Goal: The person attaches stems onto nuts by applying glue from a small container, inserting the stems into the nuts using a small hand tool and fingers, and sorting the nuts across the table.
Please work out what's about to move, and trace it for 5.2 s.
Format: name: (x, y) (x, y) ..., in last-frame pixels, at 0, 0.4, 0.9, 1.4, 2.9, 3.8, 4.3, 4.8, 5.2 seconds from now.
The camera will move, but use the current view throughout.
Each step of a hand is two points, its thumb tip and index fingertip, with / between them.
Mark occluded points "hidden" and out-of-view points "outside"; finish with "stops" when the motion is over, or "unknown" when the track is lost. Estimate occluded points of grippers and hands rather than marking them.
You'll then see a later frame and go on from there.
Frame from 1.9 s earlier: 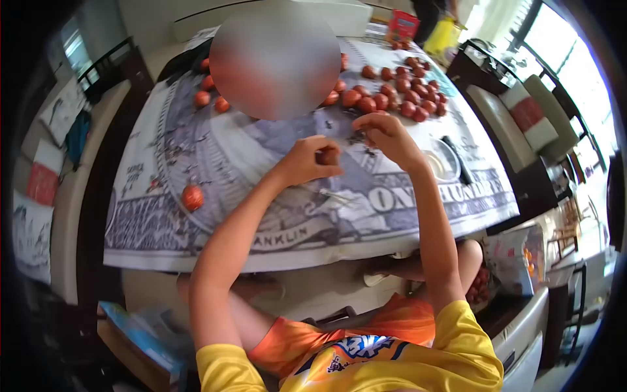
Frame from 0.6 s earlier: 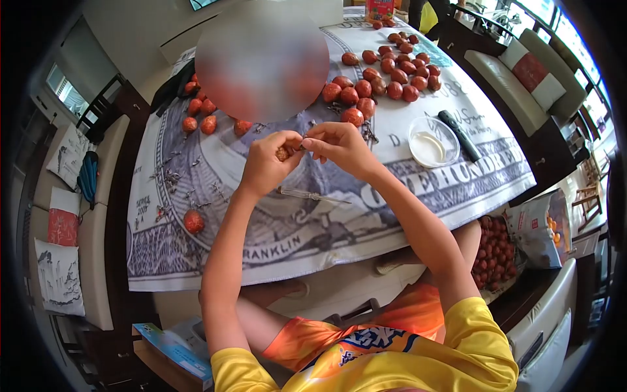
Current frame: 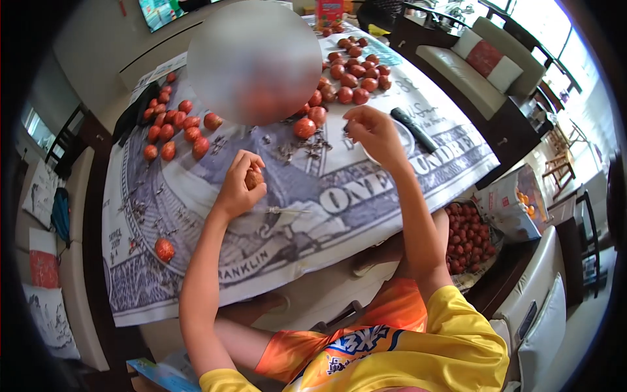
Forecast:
small clear-handled screwdriver: (286, 211) (286, 211) (286, 211) (286, 211) (286, 211) (286, 211) (286, 211) (289, 171) (292, 134)
reddish-brown nut: (254, 179) (268, 179) (265, 173) (264, 171) (281, 161) hidden hidden hidden hidden
reddish-brown nut: (201, 147) (201, 147) (201, 147) (201, 147) hidden (204, 154) (241, 164) (246, 166) (262, 175)
small dark stem: (347, 127) (378, 140) (301, 120) (269, 159) (294, 146) hidden hidden hidden hidden
left hand: (271, 182)/(266, 170) (286, 187)/(278, 170) (278, 181)/(272, 164) (276, 179)/(271, 165) (206, 160)/(203, 152) (210, 157)/(203, 141) (244, 172)/(244, 151) (254, 177)/(251, 159) (276, 179)/(273, 167)
right hand: (352, 125)/(343, 121) (384, 122)/(379, 121) (314, 132)/(307, 126) (280, 158)/(271, 154) (301, 148)/(297, 142) (481, 244)/(481, 242) (358, 196)/(357, 190) (280, 174)/(283, 171) (285, 131)/(292, 130)

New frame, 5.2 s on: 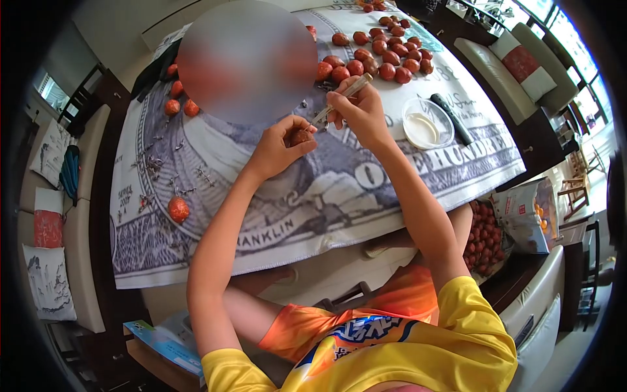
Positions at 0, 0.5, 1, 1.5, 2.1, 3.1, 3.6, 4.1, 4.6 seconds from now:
small clear-handled screwdriver: (341, 99) (328, 96) (324, 100) (321, 99) (302, 148) (320, 158) (320, 158) (314, 153) (279, 120)
reddish-brown nut: (300, 138) (300, 139) (297, 139) (297, 141) hidden hidden (280, 110) hidden hidden
small dark stem: hidden hidden hidden hidden hidden hidden (289, 108) (432, 114) (424, 119)
left hand: (312, 144)/(311, 132) (315, 146)/(312, 135) (315, 148)/(310, 139) (316, 153)/(312, 141) (240, 110)/(247, 111) (246, 111)/(244, 110) (293, 116)/(291, 115) (298, 152)/(296, 141) (332, 151)/(333, 144)
right hand: (332, 95)/(339, 95) (317, 101)/(324, 100) (311, 110)/(321, 111) (309, 113)/(319, 114) (306, 157)/(318, 149) (303, 128)/(313, 130) (305, 112)/(295, 101) (433, 116)/(433, 105) (426, 117)/(424, 112)

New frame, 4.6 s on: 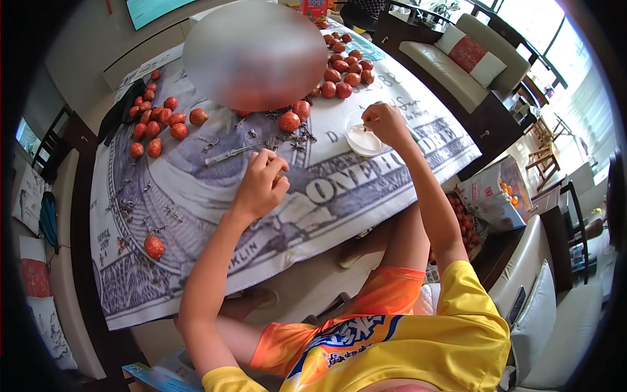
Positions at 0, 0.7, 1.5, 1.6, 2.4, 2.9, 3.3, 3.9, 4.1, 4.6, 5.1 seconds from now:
small clear-handled screwdriver: (235, 153) (235, 153) (235, 153) (235, 153) (237, 151) (239, 150) (252, 157) (237, 168) (277, 119) (286, 122) (285, 125)
reddish-brown nut: hidden (270, 169) (267, 170) (268, 170) (465, 190) hidden hidden hidden hidden hidden hidden
reddish-brown nut: hidden hidden hidden hidden hidden hidden hidden hidden (240, 129) (256, 168) (256, 168)
small dark stem: (365, 128) (337, 117) (274, 158) (275, 159) (474, 198) hidden hidden hidden hidden hidden hidden
left hand: (282, 175)/(282, 167) (278, 178)/(276, 160) (277, 180)/(275, 160) (278, 181)/(277, 161) (243, 150)/(250, 150) (230, 154)/(231, 144) (242, 166)/(245, 160) (198, 121)/(203, 111) (242, 136)/(244, 127) (266, 172)/(264, 160) (268, 172)/(265, 161)
right hand: (367, 126)/(365, 122) (345, 117)/(339, 112) (287, 157)/(279, 157) (289, 160)/(281, 160) (478, 201)/(478, 196) (490, 244)/(488, 242) (361, 221)/(357, 213) (249, 173)/(244, 164) (269, 125)/(272, 114) (276, 124)/(282, 120) (273, 125)/(280, 122)

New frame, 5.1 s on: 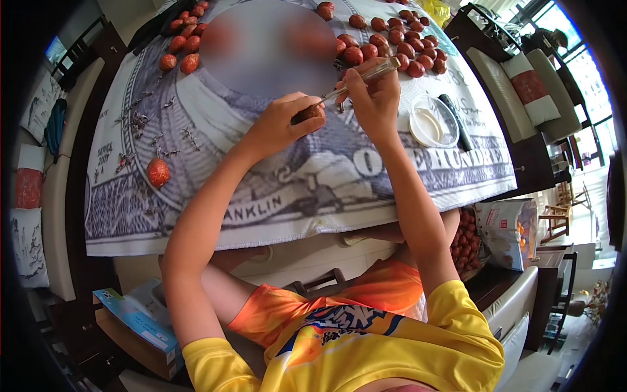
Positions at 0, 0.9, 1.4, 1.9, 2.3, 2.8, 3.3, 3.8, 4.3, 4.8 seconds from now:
small clear-handled screwdriver: (362, 78) (352, 64) (346, 72) (352, 78) (352, 79) (359, 76) (305, 105) (297, 132) stops
reddish-brown nut: (309, 114) (310, 116) (310, 117) (312, 118) (311, 116) (310, 116) (251, 108) (194, 105) (147, 107) (250, 117)
left hand: (322, 123)/(321, 109) (325, 124)/(322, 114) (323, 122)/(319, 116) (323, 122)/(322, 113) (323, 123)/(323, 113) (322, 126)/(322, 112) (221, 71)/(229, 74) (138, 119)/(140, 112) (148, 78)/(159, 83) (265, 83)/(270, 100)
right hand: (349, 74)/(358, 72) (326, 73)/(338, 68) (325, 82)/(337, 72) (331, 86)/(339, 81) (329, 85)/(338, 76) (334, 83)/(341, 78) (302, 122)/(305, 111) (295, 126)/(304, 123) (300, 115)/(304, 114) (314, 87)/(300, 97)

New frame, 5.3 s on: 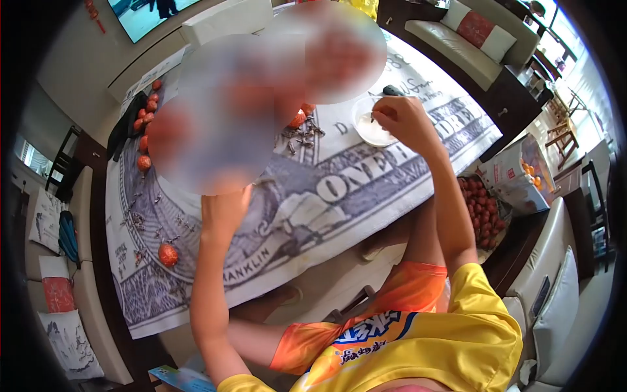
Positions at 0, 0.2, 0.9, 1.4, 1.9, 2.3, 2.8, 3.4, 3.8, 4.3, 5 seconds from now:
small clear-handled screwdriver: (267, 185) (267, 185) (267, 185) (267, 185) (267, 185) (267, 185) (267, 185) (267, 185) (242, 182) (270, 113) (270, 110)
reddish-brown nut: (235, 193) (245, 192) (275, 187) (276, 187) (276, 188) (447, 177) hidden hidden hidden hidden hidden
small dark stem: (373, 117) (374, 121) (283, 161) (282, 171) hidden hidden hidden hidden hidden hidden hidden
left hand: (242, 185)/(238, 176) (257, 177)/(250, 163) (289, 195)/(279, 175) (289, 195)/(281, 173) (289, 198)/(282, 177) (249, 173)/(247, 159) (213, 161)/(212, 153) (217, 171)/(216, 166) (248, 112)/(241, 101) (260, 184)/(257, 163) (259, 184)/(261, 163)
right hand: (376, 117)/(376, 115) (373, 113)/(377, 115) (292, 161)/(284, 159) (295, 168)/(283, 167) (291, 176)/(276, 177) (466, 180)/(463, 172) (459, 222)/(451, 228) (249, 186)/(253, 178) (257, 177)/(248, 174) (262, 124)/(262, 109) (253, 133)/(261, 119)

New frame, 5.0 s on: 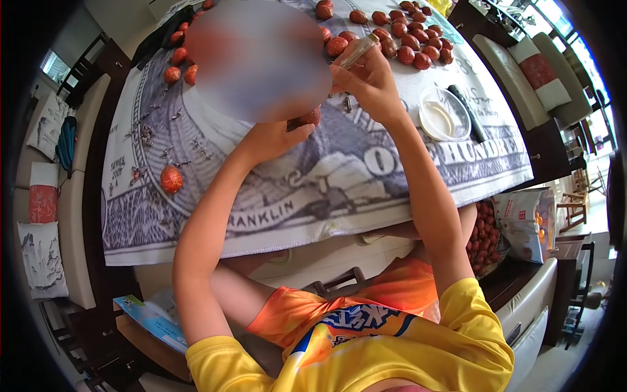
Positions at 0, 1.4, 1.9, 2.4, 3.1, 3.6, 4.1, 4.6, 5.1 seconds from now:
small clear-handled screwdriver: (351, 57) (326, 59) (329, 69) (332, 81) (296, 134) (307, 137) (307, 137) (302, 127) (268, 103)
reddish-brown nut: (306, 118) (307, 117) (297, 124) (307, 121) hidden hidden (266, 110) (289, 119) (310, 128)
small dark stem: hidden hidden hidden hidden hidden hidden (284, 94) (325, 73) (441, 113)
left hand: (307, 129)/(317, 108) (312, 129)/(317, 111) (312, 131)/(320, 110) (308, 135)/(318, 117) (165, 118)/(165, 113) (148, 118)/(148, 112) (275, 94)/(280, 84) (283, 128)/(284, 114) (324, 137)/(323, 116)
right hand: (329, 72)/(342, 62) (312, 87)/(318, 69) (320, 93)/(323, 81) (328, 92)/(328, 85) (304, 142)/(308, 131) (303, 117)/(309, 112) (299, 103)/(295, 99) (343, 66)/(336, 61) (451, 110)/(447, 107)

